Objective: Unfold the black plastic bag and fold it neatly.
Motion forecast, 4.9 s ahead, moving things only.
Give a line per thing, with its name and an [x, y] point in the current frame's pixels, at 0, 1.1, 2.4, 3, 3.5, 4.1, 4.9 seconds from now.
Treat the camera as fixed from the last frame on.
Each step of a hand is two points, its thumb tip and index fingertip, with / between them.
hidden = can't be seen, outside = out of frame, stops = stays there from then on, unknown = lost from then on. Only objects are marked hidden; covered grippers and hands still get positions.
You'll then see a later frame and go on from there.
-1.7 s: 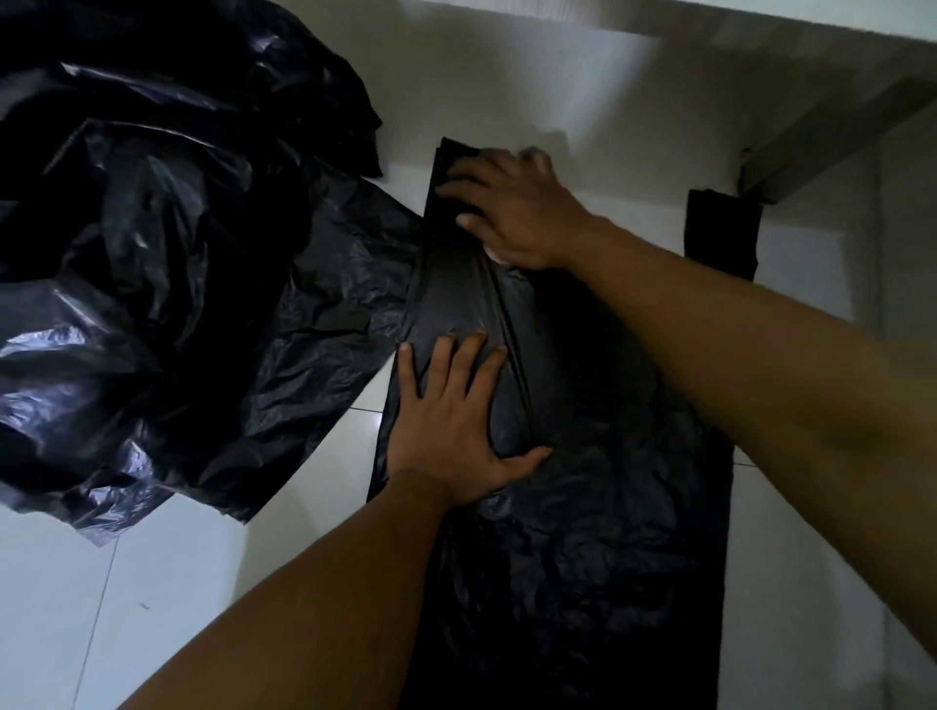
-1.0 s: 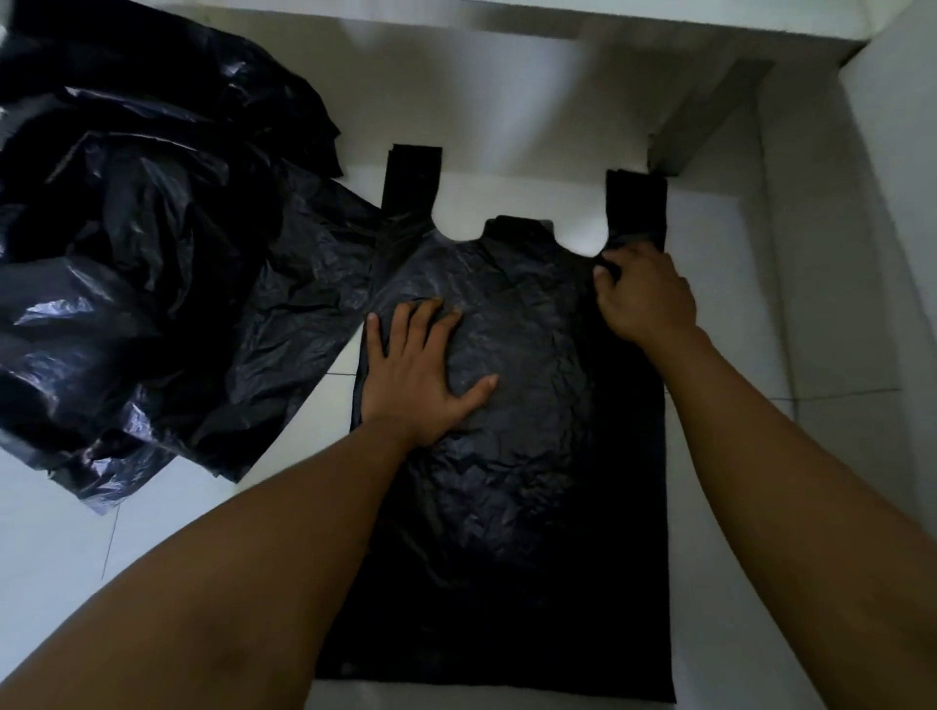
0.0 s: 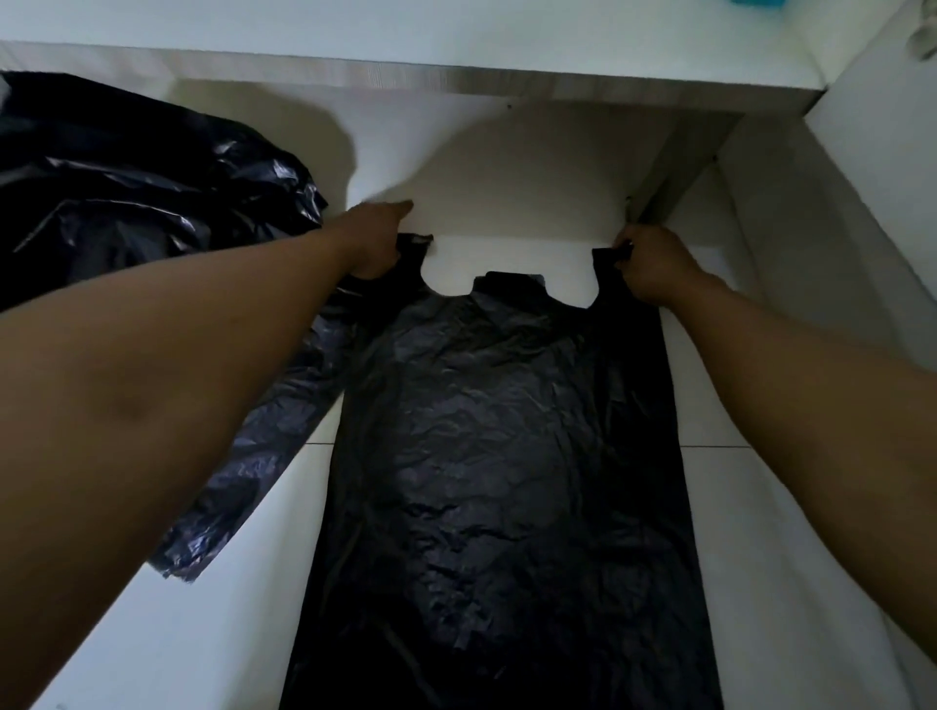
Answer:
black plastic bag: [501, 498] [503, 558] [505, 504] [517, 488] [531, 486] [532, 487] [541, 522]
left hand: [395, 253]/[404, 201] [418, 336]/[371, 335] [420, 296]/[399, 265] [413, 264]/[411, 252] [417, 234]/[411, 224] [435, 254]/[454, 249] [427, 314]/[428, 298]
right hand: [621, 264]/[616, 251] [615, 392]/[630, 372] [610, 348]/[609, 324] [637, 298]/[636, 294] [675, 273]/[665, 257] [661, 294]/[651, 282] [703, 363]/[716, 352]

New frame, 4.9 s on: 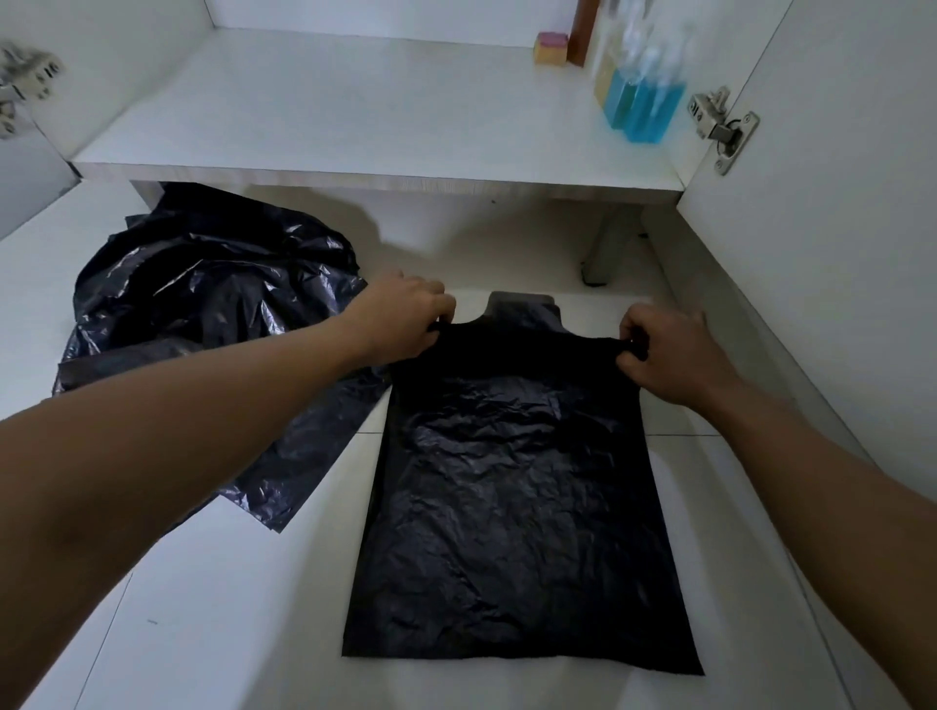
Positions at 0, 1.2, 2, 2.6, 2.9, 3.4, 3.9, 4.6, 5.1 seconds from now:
black plastic bag: [518, 468] [516, 456] [512, 449] [506, 436] [495, 420] [496, 443] [465, 478] stops
black plastic bag: [212, 329] [212, 329] [212, 329] [212, 329] [212, 329] [212, 329] [206, 386] [226, 311] [251, 255]
left hand: [437, 328]/[438, 318] [454, 296]/[417, 257] [494, 434]/[459, 395] [489, 431]/[460, 384] [489, 431]/[460, 385] [480, 421]/[462, 382] [276, 422]/[233, 436] [105, 267]/[79, 244] [139, 149]/[105, 166]
right hand: [623, 357]/[629, 348] [592, 337]/[601, 312] [560, 364]/[567, 358] [447, 327]/[419, 308] [435, 314]/[423, 322] [514, 386]/[515, 368] [484, 359]/[492, 348] [295, 293]/[310, 282] [338, 264]/[360, 262]

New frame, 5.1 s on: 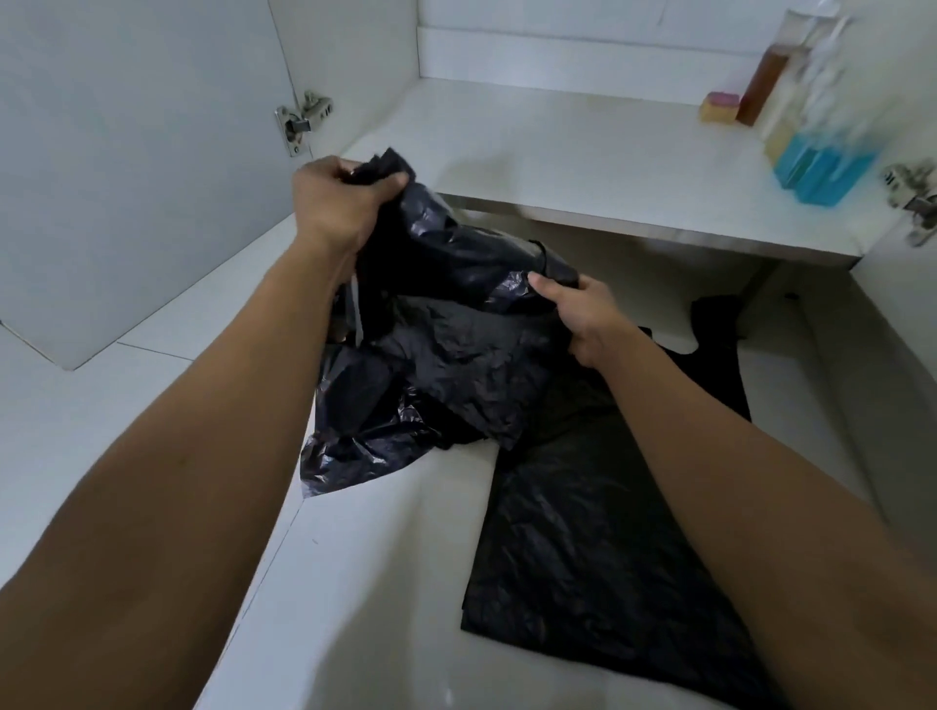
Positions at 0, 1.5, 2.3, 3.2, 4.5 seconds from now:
black plastic bag: [447, 263] [619, 166] [645, 476] [627, 498] [623, 489]
left hand: [411, 176]/[382, 186] [487, 52]/[478, 66] [553, 432]/[545, 430] [532, 470]/[517, 425] [600, 529]/[581, 469]
right hand: [520, 280]/[531, 281] [757, 190]/[785, 137] [760, 510]/[753, 485] [730, 534]/[750, 471] [626, 512]/[631, 501]

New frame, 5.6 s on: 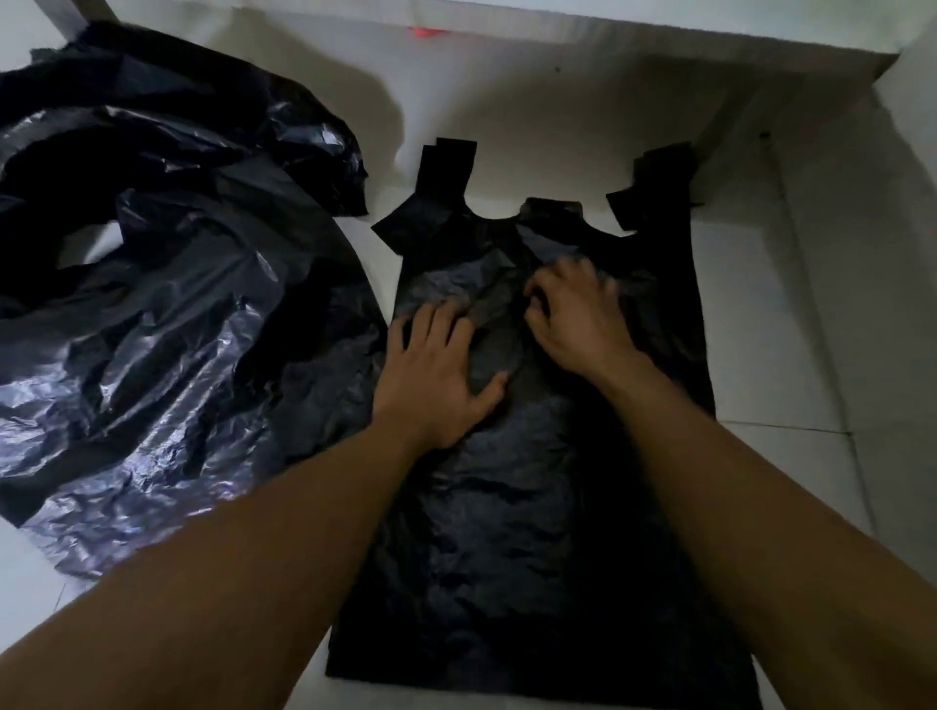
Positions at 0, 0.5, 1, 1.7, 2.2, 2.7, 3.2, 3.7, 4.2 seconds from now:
black plastic bag: [534, 425] [546, 382] [541, 361] [552, 380] [557, 374] [554, 371] [549, 380] [552, 375] [550, 367]
left hand: [504, 372]/[473, 329] [504, 372]/[476, 314] [515, 375]/[480, 314] [522, 385]/[478, 316] stops
right hand: [531, 299]/[534, 289] [447, 246]/[430, 234] [520, 225]/[518, 213] [653, 211]/[675, 222] [672, 205]/[680, 200] [690, 175]/[708, 175] [606, 247]/[624, 246] [642, 223]/[644, 214] [638, 227]/[646, 235]

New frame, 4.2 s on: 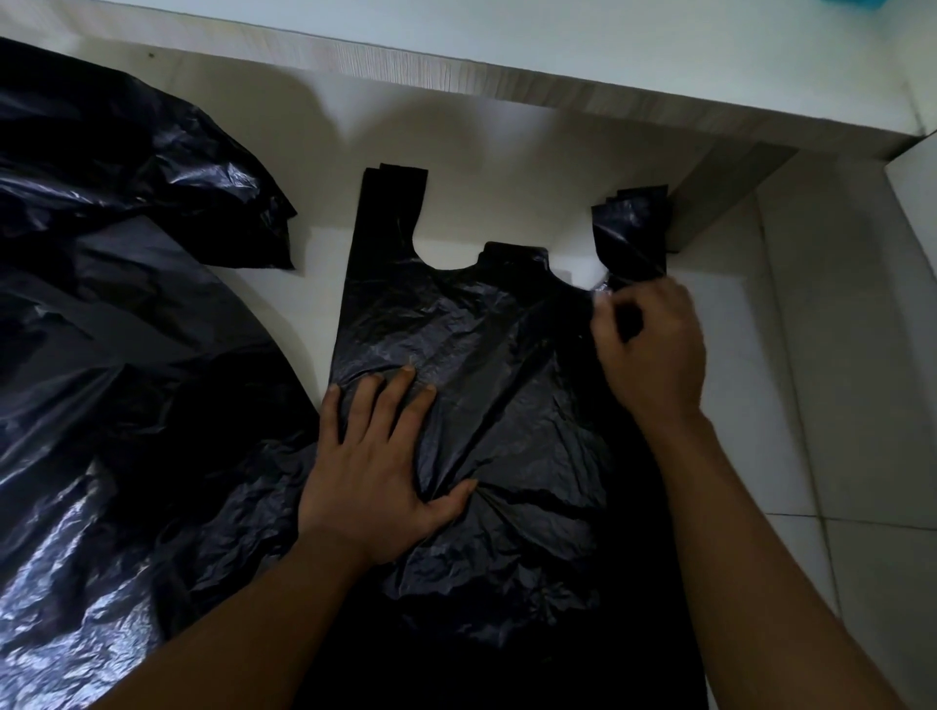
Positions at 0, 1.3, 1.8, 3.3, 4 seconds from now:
black plastic bag: [505, 471] [489, 579] [463, 630] [463, 630] hidden
black plastic bag: [114, 454] [114, 454] [114, 454] [529, 306] [504, 477]
left hand: [473, 480]/[428, 392] [460, 464]/[414, 361] [384, 644]/[350, 509] [248, 394]/[180, 248] [379, 490]/[364, 442]
right hand: [606, 297]/[614, 303] [529, 495]/[551, 472] [537, 483]/[551, 473] [770, 415]/[788, 330] [609, 575]/[646, 498]

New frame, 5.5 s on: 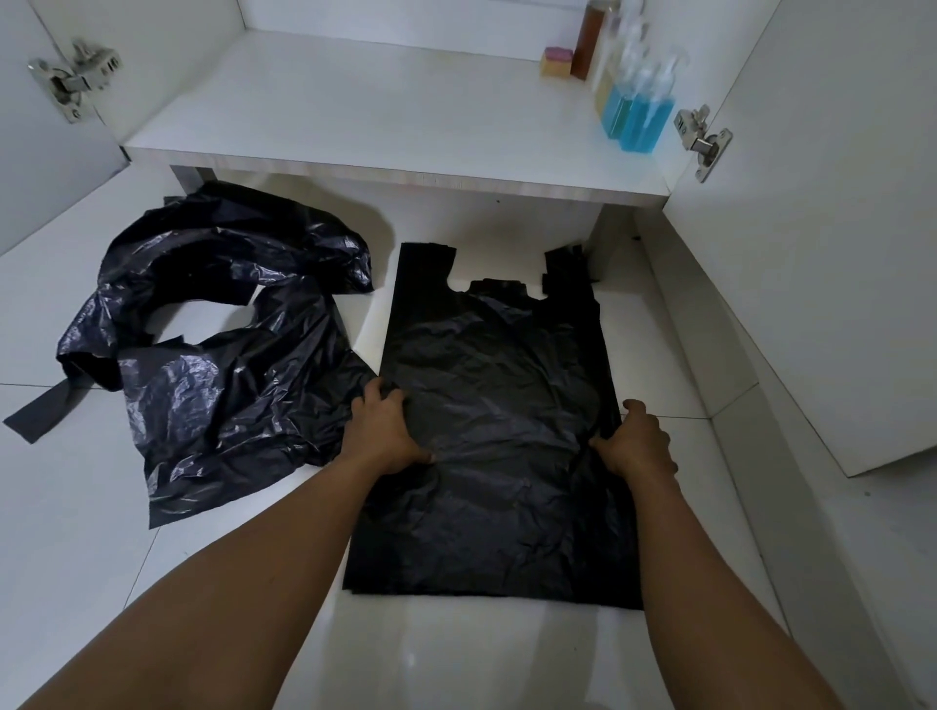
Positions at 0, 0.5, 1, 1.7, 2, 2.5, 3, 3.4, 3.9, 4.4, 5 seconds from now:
black plastic bag: [244, 400] [244, 400] [244, 400] [244, 400] [244, 400] [244, 400] [244, 400] [244, 400] [244, 400] [239, 388] [271, 334]
left hand: [438, 458]/[404, 392] [437, 456]/[397, 400] [429, 453]/[369, 398] [420, 425]/[373, 385] [442, 458]/[411, 411] [451, 469]/[409, 411] [452, 446]/[414, 395] [448, 454]/[420, 414] [429, 439]/[407, 396] [186, 443]/[137, 474] [208, 253]/[232, 238]
right hand: [583, 432]/[626, 402] [582, 430]/[607, 418] [575, 427]/[608, 416] [583, 412]/[620, 393] [475, 444]/[483, 423] [620, 430]/[636, 423] [605, 412]/[613, 417] [594, 421]/[607, 409] [549, 430]/[569, 419] [319, 466]/[308, 427] [399, 281]/[405, 331]

